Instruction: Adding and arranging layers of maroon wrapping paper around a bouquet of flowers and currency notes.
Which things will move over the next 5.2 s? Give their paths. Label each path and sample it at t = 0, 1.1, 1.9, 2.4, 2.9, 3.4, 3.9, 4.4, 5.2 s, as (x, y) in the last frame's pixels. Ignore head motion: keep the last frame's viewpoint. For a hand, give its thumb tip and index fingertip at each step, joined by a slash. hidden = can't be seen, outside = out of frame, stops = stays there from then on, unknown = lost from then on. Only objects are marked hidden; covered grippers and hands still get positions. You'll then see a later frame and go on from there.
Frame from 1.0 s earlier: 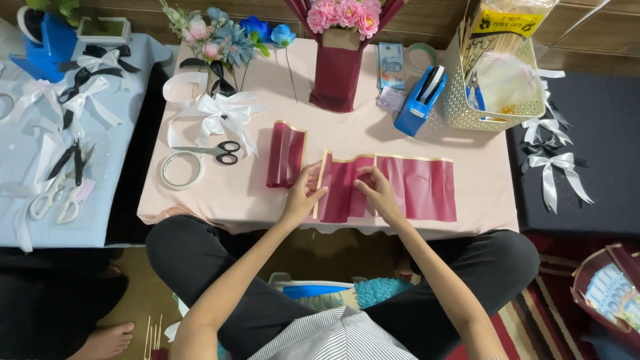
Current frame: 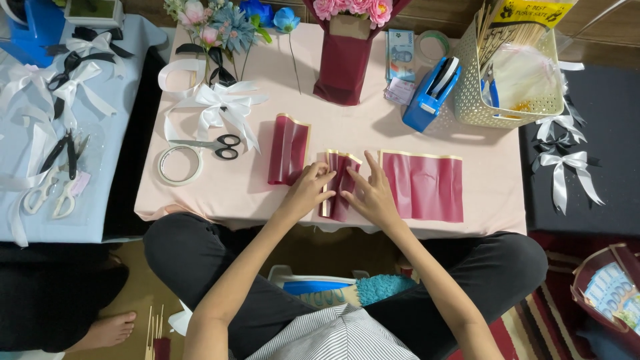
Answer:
left hand: (334, 196)/(336, 175) (325, 213)/(332, 178) (329, 214)/(334, 178) (328, 214)/(334, 177) (328, 215)/(334, 177) (327, 214)/(333, 181) (327, 213)/(331, 186) (326, 212)/(331, 188) (328, 209)/(333, 192)
right hand: (341, 192)/(347, 169) (334, 209)/(339, 171) (333, 208)/(340, 174) (333, 209)/(341, 175) (333, 209)/(342, 175) (332, 209)/(341, 185) (332, 209)/(340, 186) stops

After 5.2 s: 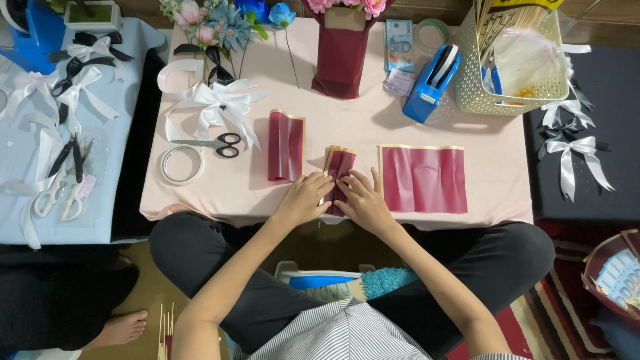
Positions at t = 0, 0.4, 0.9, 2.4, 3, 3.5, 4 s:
piece of clear tape: hidden hidden hidden (428, 95) (426, 96) (427, 102) (434, 111)
right hand: (335, 202)/(337, 183) (334, 201)/(336, 182) (334, 201)/(336, 181) (429, 91)/(432, 92) (425, 95)/(429, 99) (423, 103)/(425, 110) (427, 112)/(429, 115)

